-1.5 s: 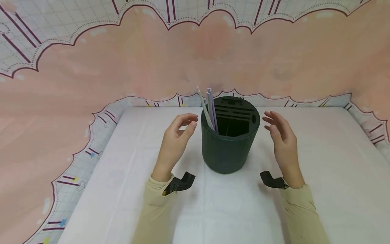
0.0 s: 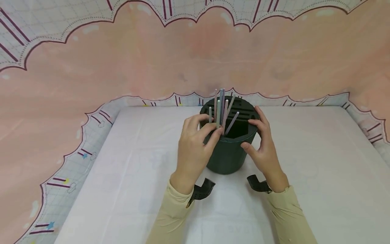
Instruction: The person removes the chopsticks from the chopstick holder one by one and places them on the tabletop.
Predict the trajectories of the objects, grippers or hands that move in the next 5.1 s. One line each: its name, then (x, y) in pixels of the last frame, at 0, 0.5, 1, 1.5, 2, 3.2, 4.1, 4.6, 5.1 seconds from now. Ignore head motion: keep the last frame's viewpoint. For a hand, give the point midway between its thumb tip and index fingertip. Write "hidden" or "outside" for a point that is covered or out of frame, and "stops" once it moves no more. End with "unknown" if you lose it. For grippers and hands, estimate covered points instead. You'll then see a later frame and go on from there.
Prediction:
pale green chopstick: (218, 117) (202, 125) (163, 126) (130, 124) (181, 132) (185, 138) (193, 150) (192, 155) (192, 155)
left hand: (216, 130) (208, 127) (171, 123) (143, 118) (176, 116) (183, 136) (190, 148) (186, 143) (186, 123)

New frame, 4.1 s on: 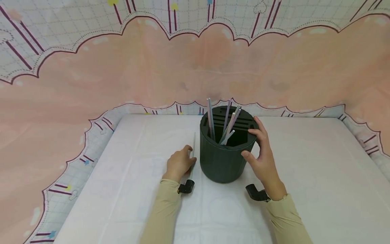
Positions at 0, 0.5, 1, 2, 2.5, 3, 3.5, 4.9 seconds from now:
blue chopstick: (227, 138) (227, 138) (227, 138) (227, 138) (227, 138) (225, 132) (217, 133) (169, 125)
left hand: (190, 154) (186, 149) (187, 130) (213, 133) (219, 144) (218, 140) (216, 138) (167, 122)

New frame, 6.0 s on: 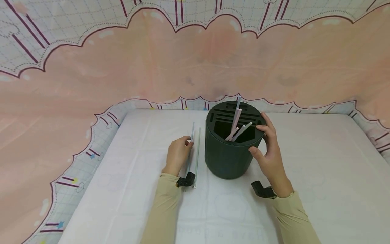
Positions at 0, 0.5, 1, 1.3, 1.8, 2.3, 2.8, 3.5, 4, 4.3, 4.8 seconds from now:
blue chopstick: (190, 150) (190, 159) (191, 161) stops
pink chopstick: (232, 134) (232, 134) (232, 134) (232, 134) (232, 134) (232, 134) (232, 134) (230, 132) (227, 131) (221, 132) (189, 132)
left hand: (188, 140) (189, 144) (190, 146) (193, 146) (199, 135) (206, 129) (229, 137) (226, 138) (225, 137) (222, 139) (192, 130)

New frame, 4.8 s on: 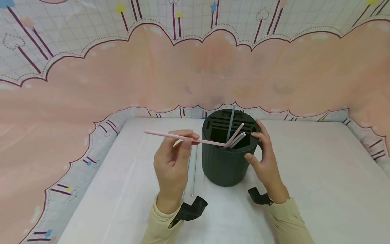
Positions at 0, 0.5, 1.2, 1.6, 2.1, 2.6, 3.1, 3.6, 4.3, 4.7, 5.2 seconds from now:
pink chopstick: (185, 138) (154, 139) (175, 144) (176, 146) (179, 157) (180, 164) (177, 169) stops
left hand: (188, 137) (152, 132) (168, 126) (174, 133) (177, 147) (178, 155) (181, 148) (194, 134) (224, 143) (225, 149) (222, 147)

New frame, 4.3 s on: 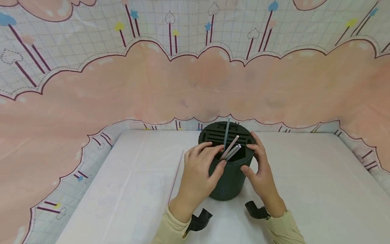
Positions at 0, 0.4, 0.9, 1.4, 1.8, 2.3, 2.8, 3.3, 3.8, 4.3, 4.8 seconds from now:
pink chopstick: (230, 147) (231, 148) (226, 147) (210, 149) (195, 150) (148, 140) (146, 134) (165, 144) (167, 159) (167, 168) (168, 176)
left hand: (220, 154) (221, 160) (218, 158) (212, 155) (200, 153) (158, 140) (153, 137) (165, 140) (166, 153) (166, 160) (167, 170)

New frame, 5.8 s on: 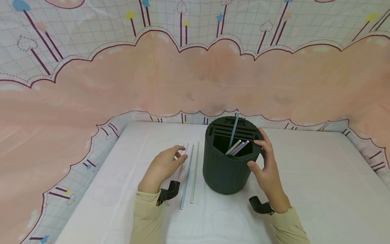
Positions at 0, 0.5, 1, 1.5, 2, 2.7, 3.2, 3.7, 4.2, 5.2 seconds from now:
pale green chopstick: (233, 148) (233, 148) (233, 148) (233, 148) (230, 147) (215, 154) (173, 140) (145, 135) (165, 136) (167, 156)
left hand: (182, 153) (196, 144) (220, 154) (226, 154) (223, 153) (215, 155) (173, 140) (147, 132) (162, 130) (166, 146)

